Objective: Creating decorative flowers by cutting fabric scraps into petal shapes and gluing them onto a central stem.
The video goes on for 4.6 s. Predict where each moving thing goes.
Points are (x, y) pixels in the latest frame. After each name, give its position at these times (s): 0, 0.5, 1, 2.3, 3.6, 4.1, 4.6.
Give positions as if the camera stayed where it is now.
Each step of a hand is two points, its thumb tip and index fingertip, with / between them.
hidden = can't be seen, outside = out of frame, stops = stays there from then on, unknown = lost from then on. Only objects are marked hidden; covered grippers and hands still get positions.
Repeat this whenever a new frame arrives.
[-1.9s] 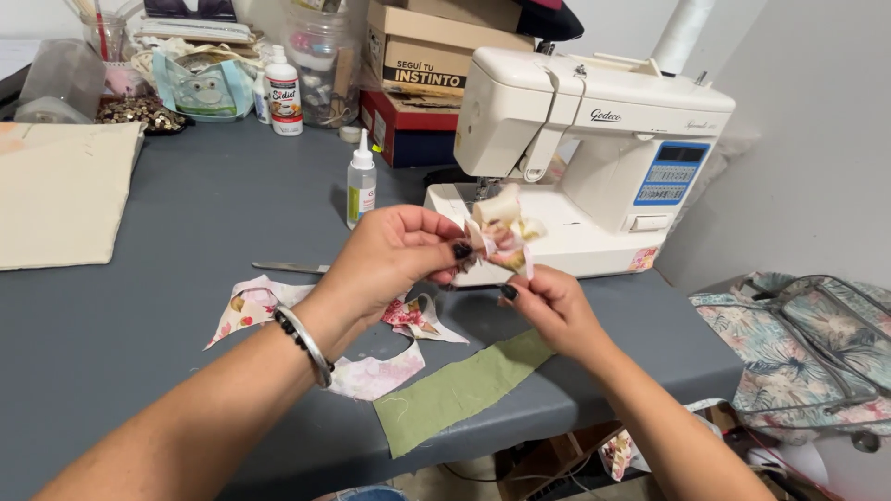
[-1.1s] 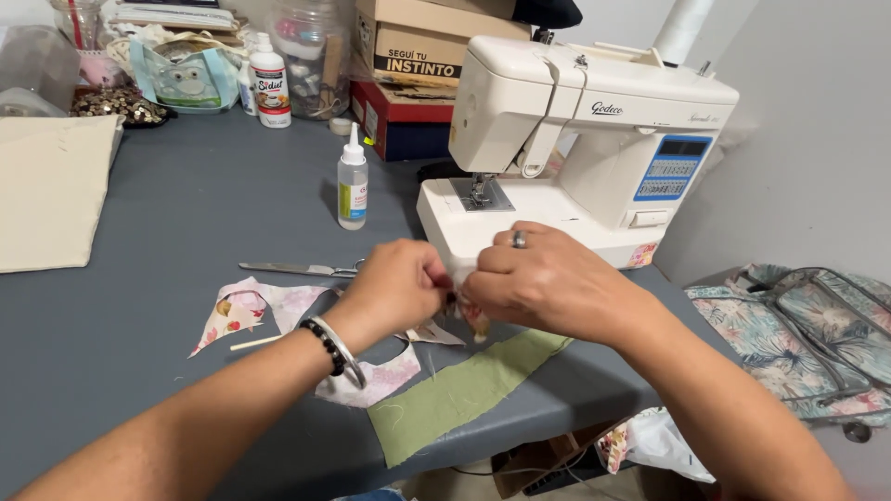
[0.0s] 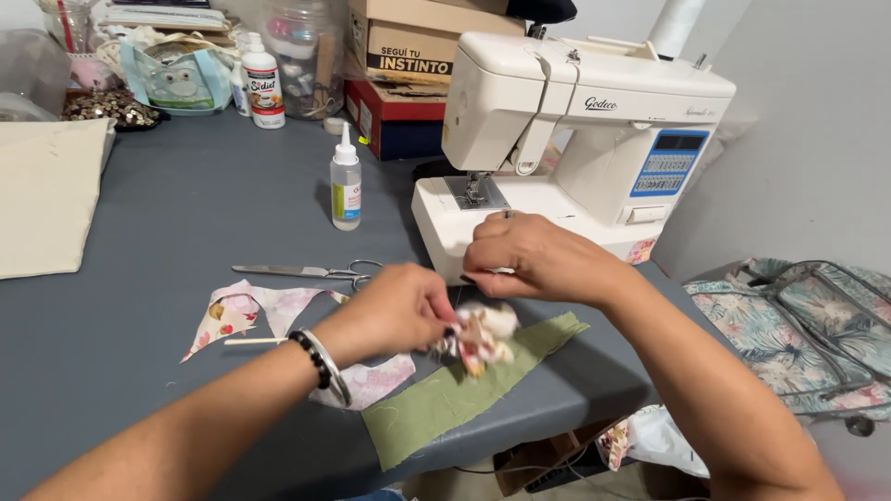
floral fabric flower on a wooden stick: (482, 338) (455, 217) (493, 310) (423, 223) (426, 202) (410, 217) (399, 197)
left hand: (443, 331)/(448, 323) (429, 234)/(426, 226) (449, 306)/(457, 290) (399, 252)/(392, 245) (405, 239)/(398, 230) (389, 254)/(384, 243) (382, 236)/(381, 228)
right hand: (465, 280)/(481, 277) (458, 279)/(470, 279) (462, 262)/(454, 270) (453, 290)/(441, 284) (452, 217)/(445, 207) (444, 255)/(446, 233) (409, 218)/(400, 223)

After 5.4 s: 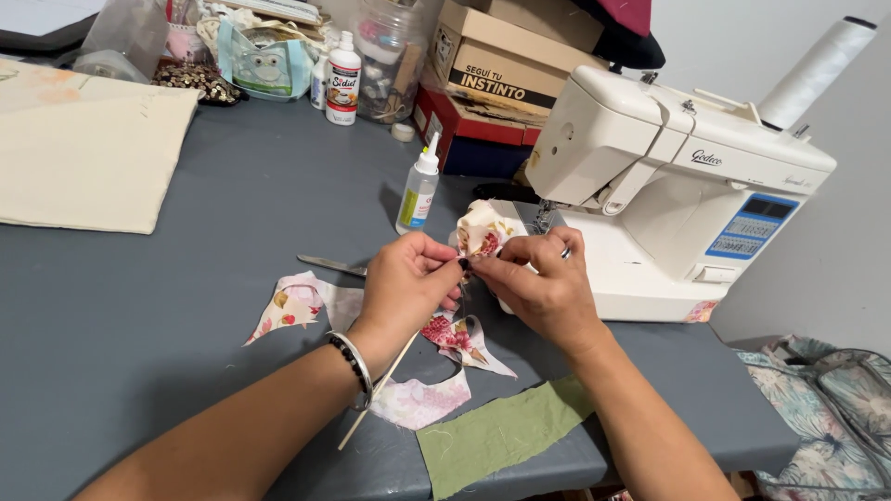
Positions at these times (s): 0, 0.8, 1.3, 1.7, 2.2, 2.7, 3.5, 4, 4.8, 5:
floral fabric flower on a wooden stick: (482, 237) (489, 235) (480, 237) (476, 229) (478, 226) (480, 237) (483, 290) (466, 276) (428, 133) (429, 129)
metal scissors: (343, 267) (343, 267) (343, 267) (343, 267) (343, 267) (343, 267) hidden hidden (391, 285) (387, 289)
left hand: (460, 269)/(456, 261) (469, 267)/(464, 262) (460, 262)/(449, 257) (457, 257)/(447, 255) (460, 254)/(448, 247) (461, 262)/(448, 255) (456, 279)/(462, 266) (438, 258)/(448, 240) (416, 176)/(403, 159) (423, 174)/(408, 160)
right hand: (485, 263)/(483, 263) (495, 253)/(495, 250) (514, 246)/(510, 236) (484, 260)/(492, 256) (512, 245)/(509, 247) (520, 246)/(520, 247) (547, 251)/(535, 246) (558, 248)/(551, 259) (427, 300)/(411, 274) (420, 312)/(409, 277)

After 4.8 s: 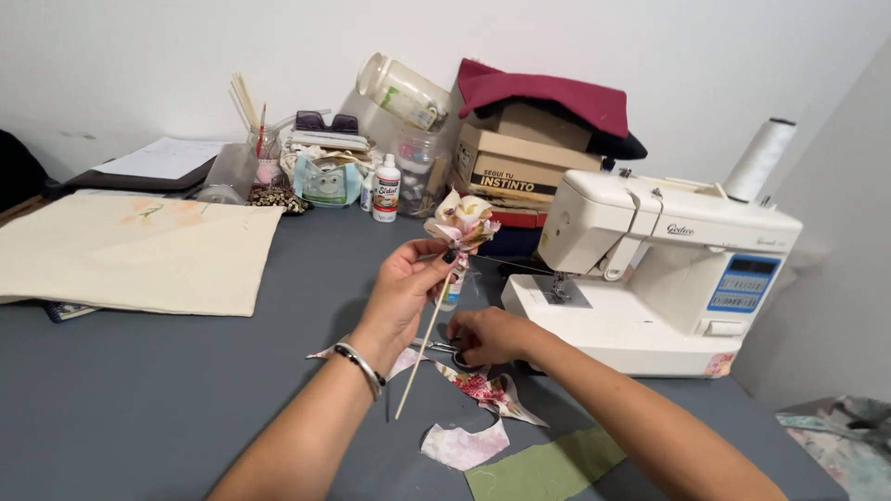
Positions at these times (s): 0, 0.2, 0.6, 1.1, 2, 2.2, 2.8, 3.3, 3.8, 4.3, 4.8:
floral fabric flower on a wooden stick: (461, 227) (461, 224) (448, 223) (478, 245) (454, 282) (427, 386) outside outside outside outside outside
metal scissors: (436, 347) (432, 350) (520, 355) (532, 294) (622, 393) outside outside outside outside outside outside
left hand: (453, 257)/(443, 246) (459, 256)/(447, 247) (445, 251)/(434, 246) (471, 270)/(457, 257) (440, 344)/(430, 311) (404, 456)/(387, 419) outside outside outside outside outside
right hand: (466, 358)/(451, 338) (461, 368)/(450, 340) (561, 425)/(573, 360) (567, 347)/(591, 301) (545, 429)/(570, 408) outside/(493, 494) outside outside outside outside outside

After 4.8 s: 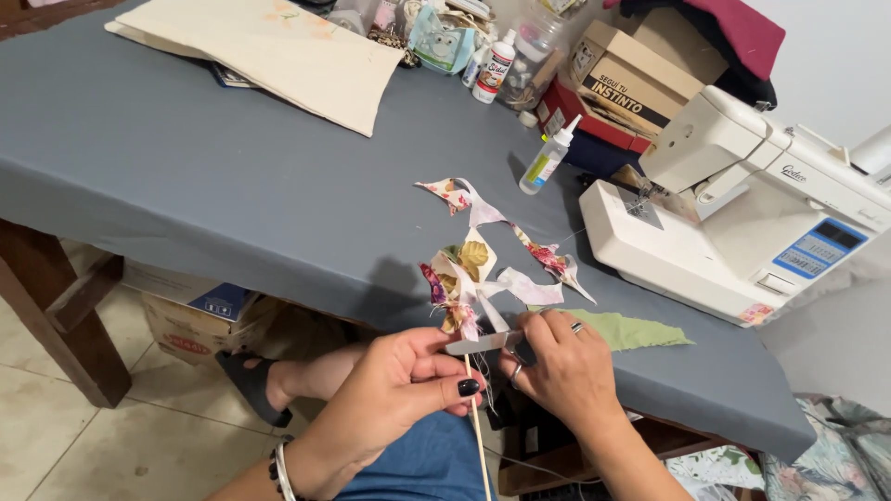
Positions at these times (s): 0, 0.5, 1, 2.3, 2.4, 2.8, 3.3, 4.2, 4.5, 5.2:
floral fabric flower on a wooden stick: (462, 283) (464, 273) (477, 262) (492, 208) (483, 201) (489, 201) (485, 206) (474, 179) (493, 178) (524, 200)
metal scissors: (504, 338) (500, 319) (513, 312) (546, 259) (559, 258) (547, 259) (536, 250) (566, 255) (550, 288) (549, 280)
left hand: (476, 382)/(485, 337) (480, 372)/(489, 337) (489, 356)/(495, 319) (502, 285)/(495, 258) (500, 280)/(489, 251) (504, 289)/(499, 265) (514, 296)/(512, 274) (479, 269)/(476, 245) (470, 255)/(475, 228) (472, 261)/(478, 230)
right hand: (508, 344)/(525, 329) (511, 322)/(533, 318) (522, 318)/(546, 321) (548, 283)/(575, 287) (547, 292)/(576, 284) (563, 267)/(584, 255) (553, 253)/(577, 257) (557, 303)/(583, 284) (552, 364)/(591, 331) (553, 347)/(595, 318)

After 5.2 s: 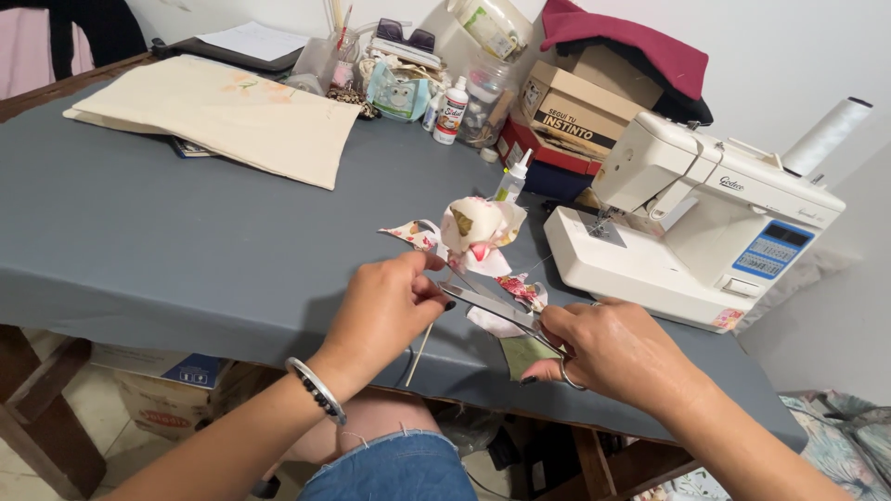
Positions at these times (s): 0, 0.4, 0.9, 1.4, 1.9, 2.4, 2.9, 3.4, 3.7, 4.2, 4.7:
floral fabric flower on a wooden stick: (479, 237) (494, 240) (426, 231) (425, 419) (416, 441) outside outside outside outside outside outside
metal scissors: (512, 312) (505, 303) (524, 356) (474, 298) stops
left hand: (436, 302)/(440, 271) (444, 301)/(441, 262) (420, 301)/(411, 258) (415, 431)/(413, 408) (419, 465)/(422, 476) outside outside outside outside outside outside
right hand: (527, 378)/(564, 343) (517, 373)/(558, 339) (554, 417)/(565, 370) (437, 462)/(434, 378) (422, 487)/outside outside outside outside outside outside outside/(452, 483)

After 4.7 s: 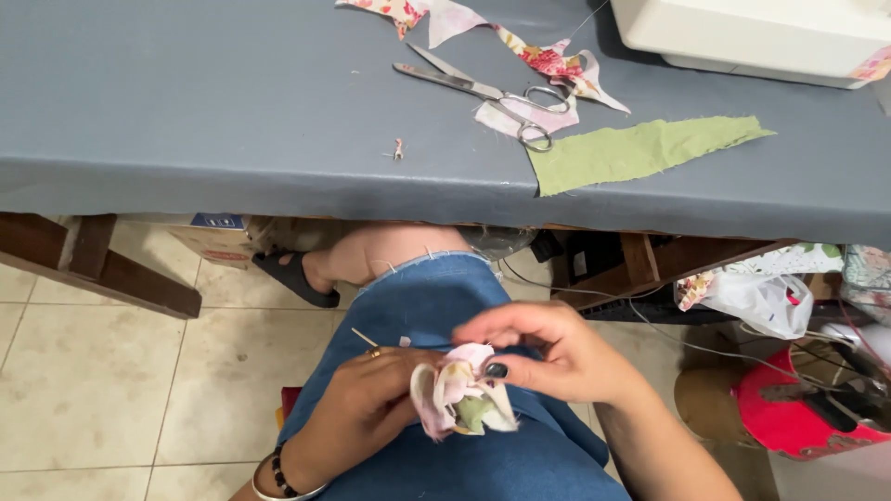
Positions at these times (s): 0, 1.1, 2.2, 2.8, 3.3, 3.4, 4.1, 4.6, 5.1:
floral fabric flower on a wooden stick: (462, 394) (456, 366) (453, 376) (436, 338) (437, 294) (440, 292) (416, 278) (428, 259) (436, 270)
left hand: (440, 400)/(448, 367) (434, 378)/(435, 361) (433, 378)/(446, 343) (421, 367)/(428, 344) (424, 332)/(423, 289) (428, 329)/(427, 298) (417, 321)/(416, 296) (411, 301)/(417, 270) (423, 310)/(432, 282)
right hand: (491, 369)/(462, 331) (495, 336)/(489, 307) (474, 362)/(466, 358) (473, 394)/(474, 352) (456, 351)/(466, 311) (453, 319)/(460, 310) (476, 350)/(488, 297) (452, 304)/(459, 283) (473, 286)/(473, 286)

